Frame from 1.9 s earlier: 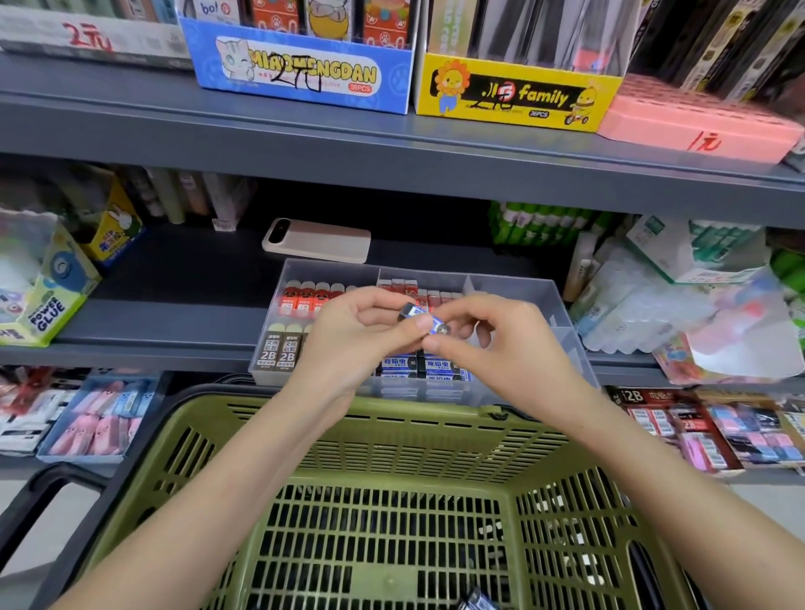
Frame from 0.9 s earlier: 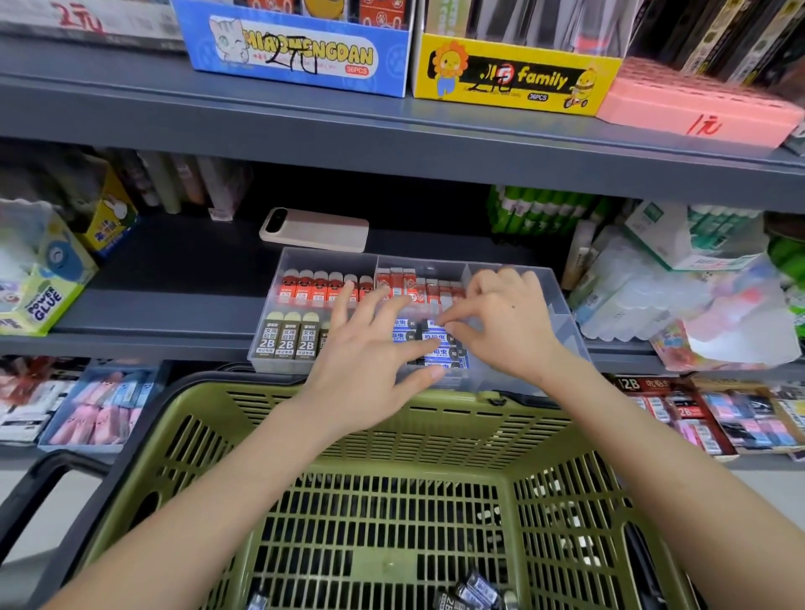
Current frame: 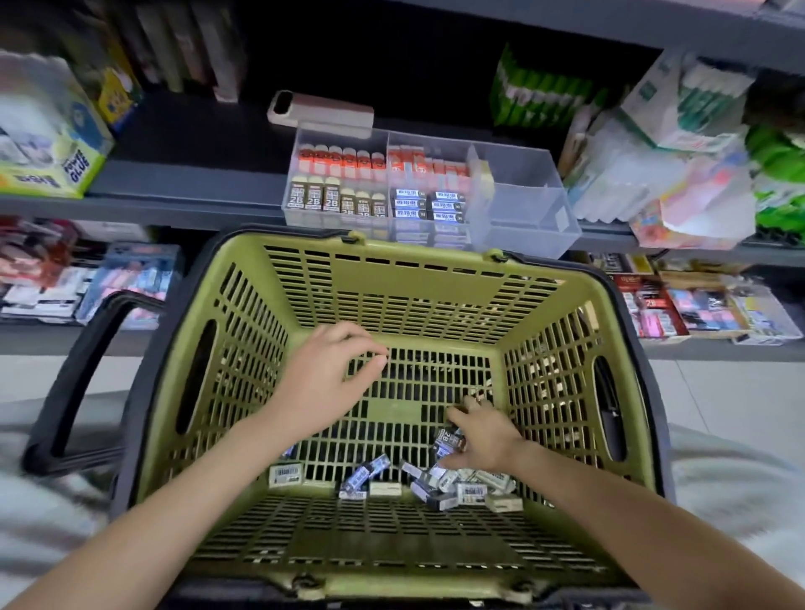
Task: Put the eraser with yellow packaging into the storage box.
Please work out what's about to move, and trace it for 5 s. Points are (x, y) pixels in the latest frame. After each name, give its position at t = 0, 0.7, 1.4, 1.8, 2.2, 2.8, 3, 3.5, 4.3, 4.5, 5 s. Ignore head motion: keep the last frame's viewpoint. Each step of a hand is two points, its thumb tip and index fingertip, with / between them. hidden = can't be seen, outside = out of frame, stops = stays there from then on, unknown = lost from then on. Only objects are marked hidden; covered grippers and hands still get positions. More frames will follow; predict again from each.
pale yellow eraser: hidden hidden hidden hidden hidden hidden hidden (438, 376) (414, 288) (476, 222) (509, 189)
pale yellow eraser: hidden hidden hidden hidden hidden hidden hidden (391, 373) (341, 327) (341, 318) (383, 229)
pale yellow eraser: hidden hidden hidden hidden hidden hidden hidden (403, 371) (352, 302) (354, 292) (401, 206)
brown 2B eraser: hidden hidden (387, 402) (383, 404) (380, 395) (382, 393) (381, 401) (381, 356) (381, 267) (388, 262) (438, 180)
brown 2B eraser: hidden hidden hidden hidden hidden hidden hidden hidden (380, 308) (383, 303) (432, 211)
left hand: (383, 357)/(390, 346) (384, 399)/(391, 406) (413, 391)/(426, 399) (413, 392)/(436, 394) (407, 385)/(414, 392) (404, 381)/(412, 388) (405, 387)/(412, 397) (411, 329)/(429, 365) (371, 265)/(410, 293) (371, 256)/(405, 286) (424, 171)/(451, 205)
right hand: (439, 465)/(446, 417) (432, 446)/(429, 429) (459, 396)/(451, 388) (473, 492)/(469, 450) (457, 502)/(452, 476) (463, 497)/(461, 474) (464, 499)/(460, 479) (394, 381)/(400, 359) (394, 296)/(398, 230) (468, 227)/(474, 189) (514, 176)/(510, 170)

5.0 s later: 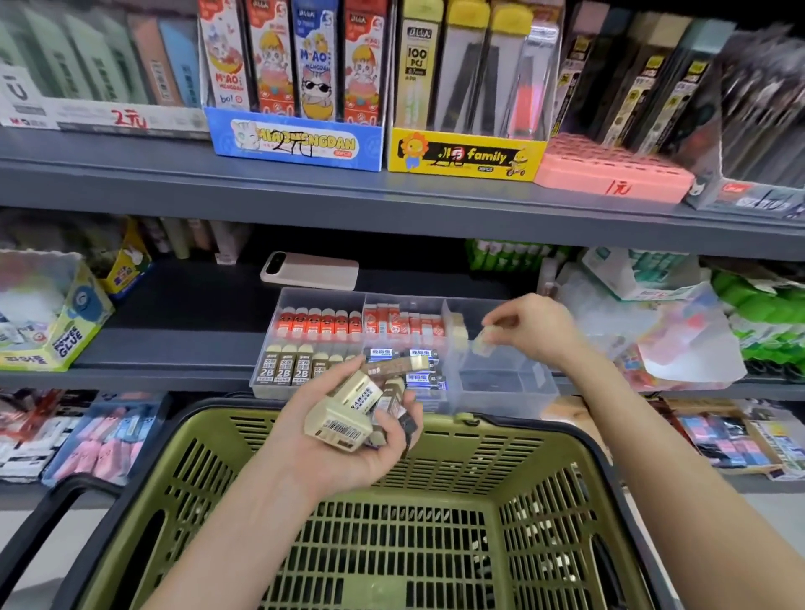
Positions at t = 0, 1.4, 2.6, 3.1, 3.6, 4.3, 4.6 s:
pale yellow eraser: (336, 425) (193, 416) (487, 323) (469, 328) (480, 336) hidden hidden
pale yellow eraser: (358, 394) (210, 384) (316, 382) (347, 371) (365, 397) (462, 322) (470, 322)
brown 2B eraser: (396, 366) (322, 363) hidden hidden hidden hidden hidden
brown 2B eraser: (390, 397) (252, 383) (348, 381) (373, 373) (386, 372) (403, 369) (403, 364)
blue-sleeved eraser: hidden hidden (328, 415) (352, 400) (372, 421) (378, 398) (378, 394)
left hand: (380, 361)/(412, 387) (239, 358)/(271, 348) (346, 360)/(371, 350) (372, 352)/(397, 342) (394, 369)/(398, 369) (413, 363)/(428, 354) (410, 355)/(429, 356)
right hand: (487, 329)/(483, 322) (325, 341)/(323, 354) (482, 317)/(489, 306) (462, 312)/(459, 314) (375, 388)/(377, 376) (462, 313)/(466, 319) (474, 315)/(466, 308)

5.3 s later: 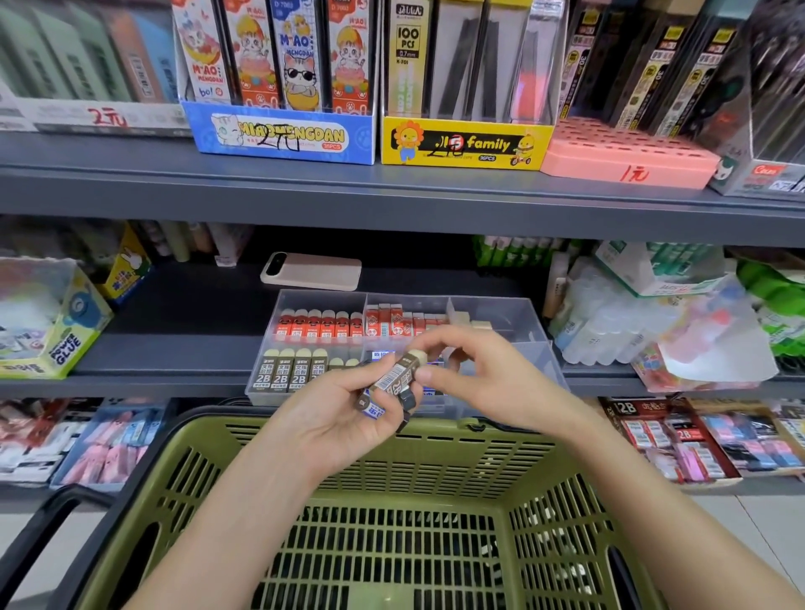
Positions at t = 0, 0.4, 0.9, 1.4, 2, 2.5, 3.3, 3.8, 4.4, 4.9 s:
brown 2B eraser: (399, 374) (360, 356) (338, 367) (340, 368) (343, 369) (343, 369) hidden hidden hidden hidden
blue-sleeved eraser: (405, 399) (269, 387) (254, 371) (287, 386) (445, 353) (444, 371) (444, 384) stops
blue-sleeved eraser: hidden (247, 374) (213, 370) (257, 385) (317, 407) (318, 401) (341, 392) (459, 343) (443, 376) hidden
blue-sleeved eraser: (371, 406) (241, 413) (233, 401) (273, 420) (313, 441) (316, 435) (333, 439) (334, 419) (332, 410) (341, 399)
left hand: (403, 365)/(427, 368) (272, 377)/(294, 357) (252, 363)/(280, 340) (292, 379)/(321, 362) (323, 376)/(355, 394) (322, 372)/(355, 389) (332, 357)/(379, 362) (360, 451)/(384, 370) (334, 401)/(338, 404) (344, 395)/(344, 372)
right hand: (412, 370)/(403, 358) (363, 336)/(363, 334) (338, 349)/(327, 338) (295, 398)/(299, 382) (436, 327)/(441, 343) (423, 350)/(434, 344) (363, 389)/(369, 379) (453, 352)/(456, 347) (429, 380)/(451, 382) (355, 388)/(358, 378)

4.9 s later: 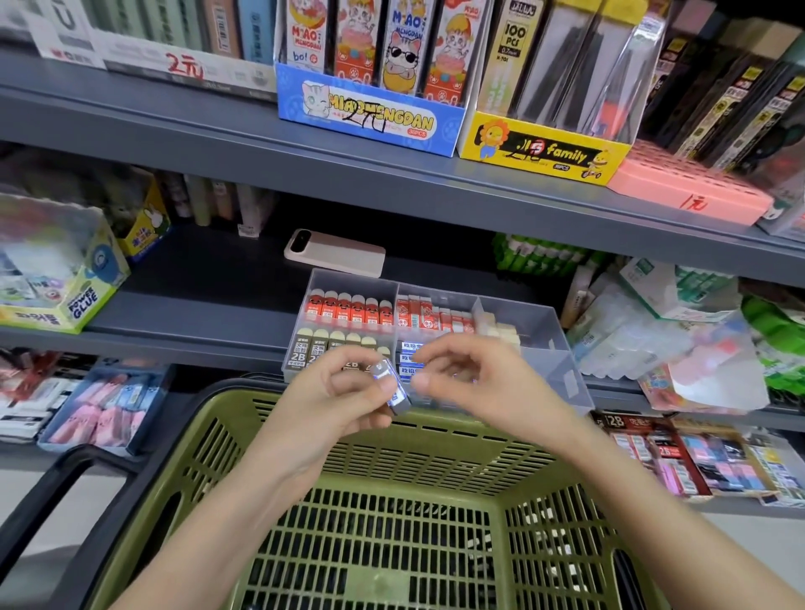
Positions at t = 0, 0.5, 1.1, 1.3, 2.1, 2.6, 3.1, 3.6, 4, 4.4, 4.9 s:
blue-sleeved eraser: (390, 386) (443, 345) (409, 351) (408, 339) (415, 339) stops
brown 2B eraser: hidden hidden hidden hidden hidden hidden hidden (386, 568) (338, 577) (341, 573) (326, 581)
pale yellow eraser: hidden hidden hidden hidden hidden hidden hidden (378, 600) (332, 601) (332, 592) (342, 590)
left hand: (397, 383)/(388, 359) (378, 376)/(381, 371) (330, 374)/(333, 358) (329, 375)/(332, 355) (326, 389)/(325, 353) (280, 474)/(287, 448) (289, 497)/(299, 466) (374, 527)/(398, 562) (372, 550)/(377, 562) (377, 553)/(392, 539) (377, 543)/(376, 564)
right hand: (406, 377)/(408, 367) (452, 337)/(444, 320) (409, 351)/(396, 325) (393, 351)/(407, 320) (422, 337)/(416, 323) outside/(388, 604) outside/(390, 563) outside/(369, 542) outside outside outside/(385, 562)

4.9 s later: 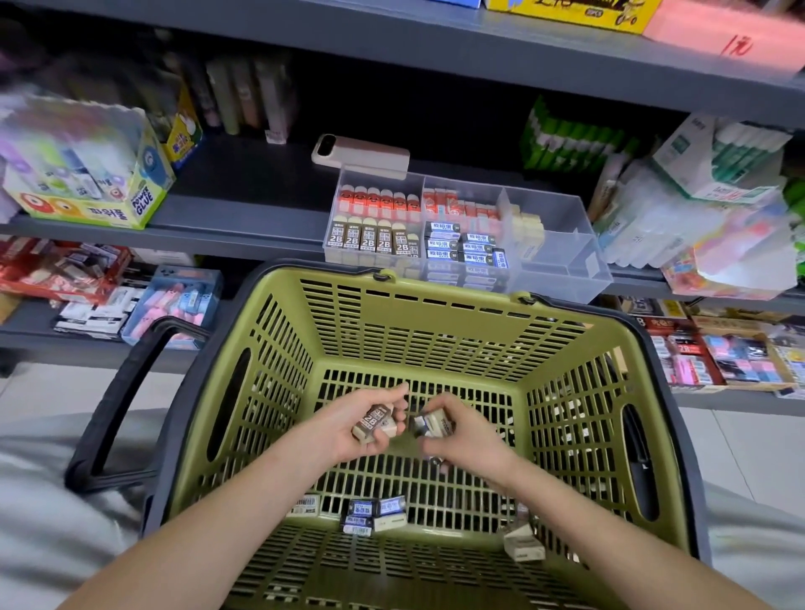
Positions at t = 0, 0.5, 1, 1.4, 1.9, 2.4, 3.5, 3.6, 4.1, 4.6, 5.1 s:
pale yellow eraser: hidden (427, 347) (494, 241) (552, 198) (534, 215) (554, 186) hidden hidden hidden hidden hidden
blue-sleeved eraser: hidden (427, 363) (455, 275) (457, 234) (465, 236) (469, 248) (446, 235) (444, 233) (445, 232) (446, 232) hidden
blue-sleeved eraser: hidden (394, 340) (427, 264) (433, 224) (442, 225) (448, 239) (377, 252) (378, 251) (407, 241) (446, 252) (441, 251)
brown 2B eraser: (372, 421) (385, 373) (419, 293) (424, 250) (434, 250) (444, 263) (376, 272) (377, 271) (400, 273) (361, 262) (361, 265)
pale yellow eraser: (386, 428) (397, 387) (438, 299) (444, 257) (452, 258) (453, 273) (393, 279) (393, 279) (416, 285) (376, 276) (378, 277)
left hand: (413, 393)/(413, 412) (407, 305)/(429, 351) (457, 240)/(481, 249) (460, 200)/(483, 205) (472, 201)/(492, 210) (476, 221)/(493, 226) (403, 228)/(418, 238) (402, 227)/(419, 237) (420, 198)/(450, 247) (373, 215)/(404, 239) (379, 225)/(406, 243)
right hand: (418, 448)/(420, 415) (397, 364)/(381, 306) (515, 240)/(523, 216) (568, 196)/(563, 173) (534, 212)/(528, 212) (474, 262)/(473, 235) (439, 238)/(439, 231) (438, 236)/(438, 227) (416, 239)/(409, 237) (457, 247)/(452, 239) (446, 240)/(453, 241)

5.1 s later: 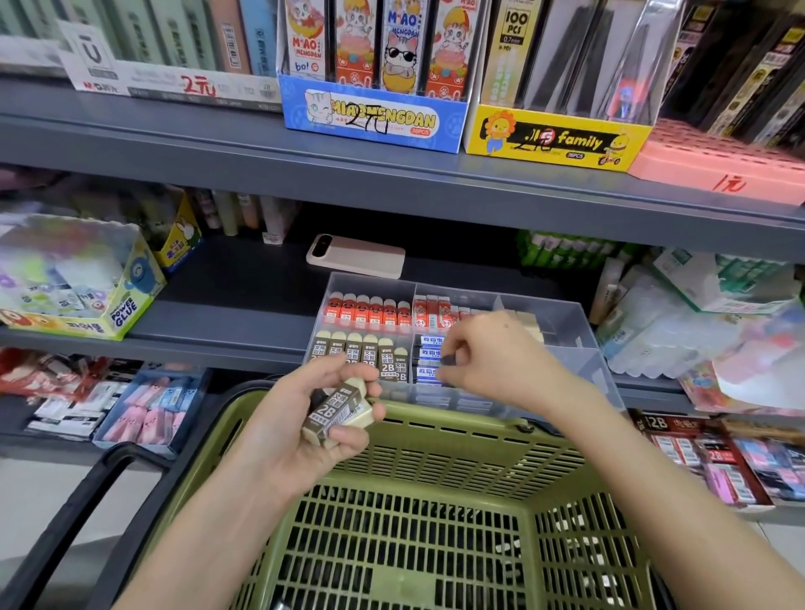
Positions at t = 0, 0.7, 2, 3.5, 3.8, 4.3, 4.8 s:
brown 2B eraser: (333, 407) (345, 407) (402, 337) hidden hidden hidden hidden
pale yellow eraser: (352, 421) (364, 419) hidden (320, 374) (346, 403) (571, 325) (551, 346)
blue-sleeved eraser: hidden hidden hidden (325, 346) (349, 381) (400, 399) hidden
left hand: (356, 361)/(385, 380) (361, 359)/(392, 377) (348, 359)/(366, 376) (313, 289)/(364, 311) (342, 328)/(377, 344) (431, 386)/(437, 369) (479, 362)/(462, 357)
right hand: (434, 363)/(443, 362) (429, 360)/(424, 354) (381, 319)/(396, 311) (375, 331)/(376, 325) (344, 402)/(353, 401) (583, 325)/(580, 312) (560, 326)/(540, 335)

